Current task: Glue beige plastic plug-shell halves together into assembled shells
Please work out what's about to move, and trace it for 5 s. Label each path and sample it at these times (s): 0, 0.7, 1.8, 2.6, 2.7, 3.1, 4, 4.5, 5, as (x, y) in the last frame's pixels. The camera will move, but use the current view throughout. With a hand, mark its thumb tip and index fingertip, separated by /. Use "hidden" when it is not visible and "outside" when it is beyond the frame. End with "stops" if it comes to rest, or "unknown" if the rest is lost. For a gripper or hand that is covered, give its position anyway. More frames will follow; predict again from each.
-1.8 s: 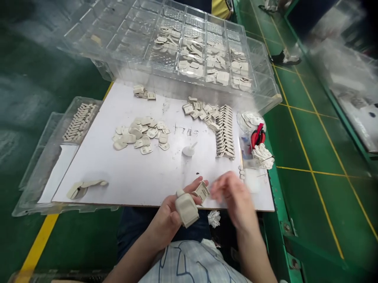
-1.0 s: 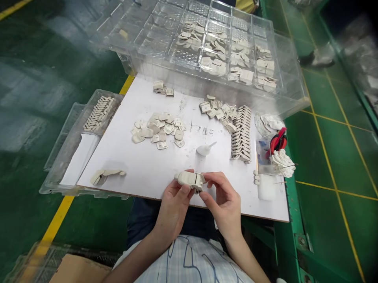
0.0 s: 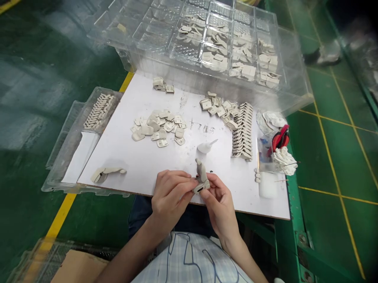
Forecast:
beige jointed plastic shell assembly: (201, 177) (196, 183) (197, 185) (201, 215) (206, 220) (203, 235) (208, 242) (200, 203) (195, 197)
left hand: (194, 182)/(199, 187) (192, 188)/(198, 191) (191, 188)/(195, 193) (180, 211)/(186, 201) (178, 216)/(187, 200) (190, 230)/(189, 222) (199, 242)/(201, 226) (191, 215)/(194, 212) (188, 213)/(194, 207)
right hand: (200, 189)/(199, 177) (196, 192)/(194, 181) (198, 195)/(193, 183) (194, 221)/(191, 195) (194, 222)/(194, 199) (195, 226)/(195, 212) (204, 229)/(205, 225) (204, 221)/(194, 199) (197, 212)/(187, 198)

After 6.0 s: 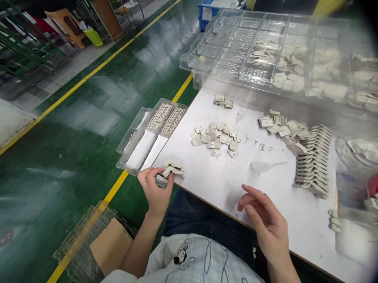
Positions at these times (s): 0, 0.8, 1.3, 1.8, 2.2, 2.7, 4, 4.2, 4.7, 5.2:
beige jointed plastic shell assembly: (169, 172) (170, 161) stops
beige shell body with knob: (313, 189) (313, 189) (318, 210) (238, 190) (243, 188) (247, 192) stops
white glue bottle with nozzle: (261, 167) (261, 167) (261, 167) (261, 167) (284, 180) (313, 194) (294, 193) (299, 195) (297, 196) (296, 199)
left hand: (170, 172)/(163, 169) (176, 168)/(157, 146) (209, 206)/(218, 203) (244, 186)/(248, 192) (237, 180)/(250, 181) (245, 186)/(251, 183) stops
right hand: (246, 204)/(243, 188) (324, 195)/(329, 190) (310, 208)/(317, 206) (276, 193)/(273, 183) (283, 176)/(277, 176) (332, 179)/(312, 193) (303, 182)/(287, 198) (309, 184)/(293, 201) (305, 184)/(291, 202) (304, 186)/(293, 205)

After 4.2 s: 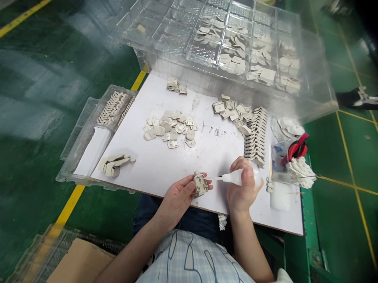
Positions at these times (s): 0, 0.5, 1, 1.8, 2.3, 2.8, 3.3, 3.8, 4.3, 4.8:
beige shell body with knob: (200, 185) (200, 185) (200, 185) (199, 185) (172, 193) (154, 195) (157, 190) (195, 203) (197, 188) (196, 188)
flat beige shell cover: hidden hidden hidden hidden (184, 144) (178, 147) (176, 166) (208, 187) (210, 182) (209, 182)
white glue bottle with nozzle: (240, 177) (239, 178) (238, 181) (231, 149) (219, 145) stops
thin metal pin: (306, 176) (306, 176) (306, 176) hidden hidden hidden hidden hidden (353, 192) (229, 176)
left hand: (197, 178)/(206, 175) (198, 179)/(206, 175) (197, 178)/(205, 174) (195, 180)/(204, 175) (165, 192)/(182, 182) (145, 191)/(164, 178) (150, 189)/(166, 177) (187, 197)/(201, 192) (189, 180)/(203, 177) (187, 181)/(202, 178)
right hand: (246, 166)/(237, 182) (243, 167)/(236, 184) (242, 169)/(237, 186) (233, 151)/(225, 153) (197, 161)/(190, 152) (182, 151)/(178, 145) (176, 167)/(181, 162) (290, 182)/(291, 182) outside (260, 165)/(250, 175)

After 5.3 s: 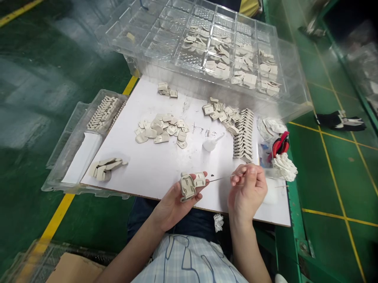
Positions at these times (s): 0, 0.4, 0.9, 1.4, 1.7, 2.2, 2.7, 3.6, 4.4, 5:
beige shell body with knob: (187, 186) (186, 186) (188, 188) (188, 204) (186, 208) (191, 195) (189, 182) (190, 183) (193, 182) (196, 186)
flat beige shell cover: (200, 180) (199, 180) (201, 181) (202, 189) (200, 192) (208, 183) (195, 183) (195, 184) (194, 185) (196, 188)
thin metal pin: (220, 179) (250, 177) (310, 178) (287, 171) stops
left hand: (179, 180)/(193, 177) (178, 179)/(190, 176) (177, 181)/(190, 177) (179, 200)/(198, 192) (176, 207)/(195, 199) (184, 195)/(197, 184) (191, 185)/(192, 171) (192, 187)/(192, 174) (191, 183)/(193, 182) (192, 187)/(195, 192)
right hand: (248, 165)/(240, 174) (292, 170)/(280, 180) (328, 176)/(323, 183) (217, 186)/(210, 193) (208, 187)/(200, 190) (214, 182)/(204, 181) (193, 192)/(196, 184) (195, 193)/(198, 186) (199, 186)/(197, 178) (197, 188)/(196, 190)

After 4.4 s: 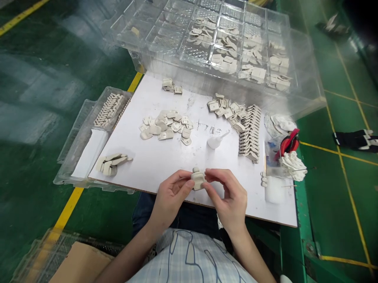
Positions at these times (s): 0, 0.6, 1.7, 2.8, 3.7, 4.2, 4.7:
beige shell body with knob: (198, 178) (201, 183) (201, 184) (202, 187) (196, 193) (197, 184) (199, 190)
flat beige shell cover: (198, 182) (201, 185) (201, 186) (202, 189) (194, 194) (196, 185) (198, 191)
crumpled white tissue wad: (294, 166) (294, 166) (294, 166) (294, 166) (294, 166) (294, 166) (290, 184)
left hand: (195, 180)/(198, 179) (197, 184)/(200, 188) (199, 185)/(200, 190) (199, 191)/(200, 195) (194, 180)/(195, 192) (202, 178)/(196, 184) (202, 188)/(200, 193)
right hand: (203, 183)/(202, 175) (201, 185)/(200, 186) (203, 188)/(203, 189) (204, 189)/(204, 192) (291, 188)/(271, 186) (315, 166)/(310, 164) (301, 189)/(305, 189)

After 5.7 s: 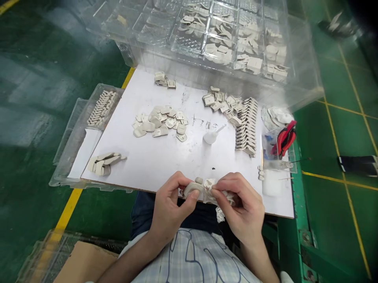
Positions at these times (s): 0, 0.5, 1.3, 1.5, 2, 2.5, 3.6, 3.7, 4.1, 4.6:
beige shell body with knob: (194, 189) (190, 193) (188, 182) (184, 183) (194, 182) (188, 184) (180, 195) (181, 193) (178, 177) (178, 173)
flat beige shell cover: (193, 190) (189, 193) (187, 183) (183, 184) (193, 184) (187, 185) (181, 196) (182, 195) (179, 175) (178, 170)
white glue bottle with nozzle: (210, 138) (210, 138) (210, 138) (210, 138) (210, 138) (210, 138) (210, 138) (210, 138) (210, 138) (245, 148)
crumpled white tissue wad: (216, 192) (218, 188) (354, 167) (298, 152) (286, 158) stops
small beige slotted shell piece: hidden hidden hidden hidden hidden hidden (200, 181) (199, 182) (194, 168) (193, 162)
left hand: (196, 187)/(196, 193) (193, 189)/(193, 195) (191, 179)/(184, 181) (188, 179)/(181, 180) (196, 180)/(193, 182) (183, 186)/(195, 177) (176, 191)/(194, 194) (178, 194)/(192, 198) (171, 168)/(186, 170) (170, 163)/(184, 165)
right hand: (211, 191)/(211, 192) (214, 184)/(214, 187) (349, 170)/(356, 166) (301, 153)/(300, 156) (269, 188)/(256, 178) (204, 185)/(199, 184) (196, 183)/(195, 187) (195, 187)/(193, 188) (209, 140)/(215, 142) (257, 132)/(244, 148)

